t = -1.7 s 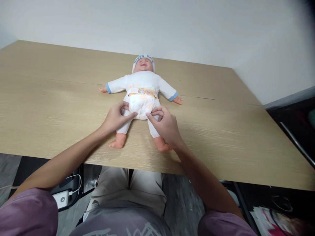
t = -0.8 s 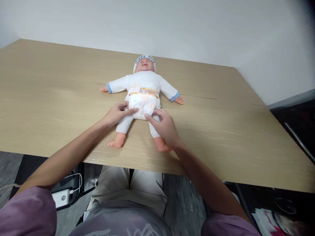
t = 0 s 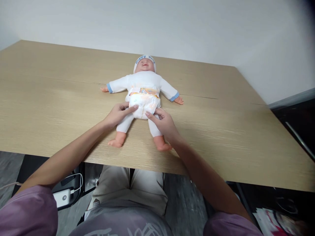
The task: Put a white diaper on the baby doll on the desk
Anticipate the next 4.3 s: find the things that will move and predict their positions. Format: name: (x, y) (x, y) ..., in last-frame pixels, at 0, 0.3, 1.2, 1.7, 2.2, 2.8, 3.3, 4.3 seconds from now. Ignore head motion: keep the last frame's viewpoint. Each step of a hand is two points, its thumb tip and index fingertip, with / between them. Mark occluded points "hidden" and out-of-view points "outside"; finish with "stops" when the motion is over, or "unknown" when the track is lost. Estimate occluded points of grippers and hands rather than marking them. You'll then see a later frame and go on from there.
left hand: (141, 107)/(140, 110) (140, 104)/(136, 111) (142, 114)/(136, 111) (140, 114)/(137, 113) (136, 120)/(136, 111) (137, 114)/(138, 110) (134, 108)/(137, 106) (118, 99)/(121, 104)
right hand: (145, 112)/(144, 112) (147, 109)/(149, 116) (145, 113)/(147, 115) (145, 115)/(146, 115) (143, 118)/(149, 120) (146, 115)/(146, 115) (147, 113)/(151, 115) (168, 105)/(163, 101)

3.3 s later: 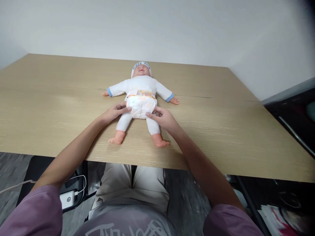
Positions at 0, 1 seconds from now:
left hand: (132, 109)/(135, 108) (118, 102)/(121, 106)
right hand: (144, 114)/(149, 115) (163, 105)/(159, 102)

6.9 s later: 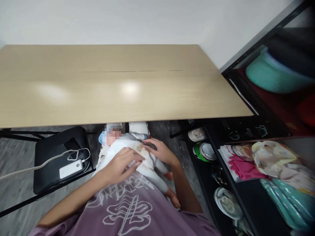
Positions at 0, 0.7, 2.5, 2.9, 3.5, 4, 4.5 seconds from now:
baby doll in white outfit: (128, 146) (129, 146) (120, 144) (120, 151) stops
white diaper with orange print: (145, 156) (144, 156) hidden (142, 136) (138, 141) (141, 143) (144, 145)
left hand: (137, 165)/(143, 158) (131, 159)/(131, 161) (156, 161)/(153, 149) (155, 178)/(154, 162) (154, 177)/(154, 164) (154, 177)/(153, 162) (153, 180)/(153, 163)

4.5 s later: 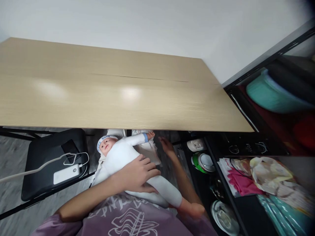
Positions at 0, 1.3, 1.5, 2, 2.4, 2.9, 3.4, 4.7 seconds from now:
baby doll in white outfit: (123, 158) (140, 157) (143, 136) (142, 124) (137, 103) (134, 82) (134, 76) (135, 76)
left hand: (160, 194)/(158, 174) (111, 159)/(107, 146) (117, 134)/(112, 120) (120, 119)/(113, 111) (119, 101)/(112, 97) (119, 81)/(112, 78) (120, 77)/(114, 73) (108, 82)/(105, 75)
right hand: (159, 135)/(159, 135) (156, 130)/(150, 128) (159, 118)/(161, 118) (161, 119)/(162, 112) (155, 104)/(156, 99) (149, 84)/(152, 80) (148, 81)/(151, 75) (160, 85)/(161, 81)

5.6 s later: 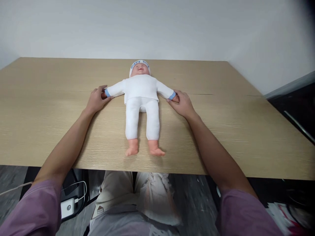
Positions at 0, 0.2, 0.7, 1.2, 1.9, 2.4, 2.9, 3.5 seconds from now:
white diaper with orange print: (156, 198) (156, 198) (156, 198) (154, 194) (144, 235) (140, 217) (132, 186) (133, 174)
left hand: (113, 98)/(107, 87) (112, 100)/(104, 85) (110, 190)/(115, 176) unknown
right hand: (166, 101)/(169, 92) (167, 103)/(172, 90) (179, 185)/(177, 177) (163, 191)/(163, 185) outside (148, 207)/(146, 194) (130, 181)/(131, 159) (129, 180)/(128, 160)

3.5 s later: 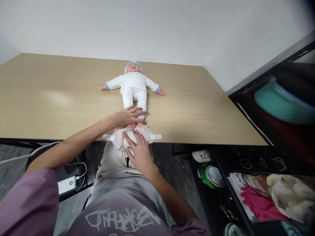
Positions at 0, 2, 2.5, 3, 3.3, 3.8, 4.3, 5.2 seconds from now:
baby doll in white outfit: (133, 85) (136, 80) (131, 74) (132, 83) (132, 84) (132, 84) (132, 84) (132, 74)
white diaper with orange print: (128, 143) hidden hidden (132, 110) (132, 110) (132, 110) (132, 109) (133, 96)
left hand: (134, 123)/(145, 125) (141, 89)/(149, 83) (144, 98)/(148, 91) (121, 116)/(123, 110) (116, 118)/(122, 114) (116, 120)/(124, 116) (116, 120)/(124, 117) (125, 90)/(126, 92)

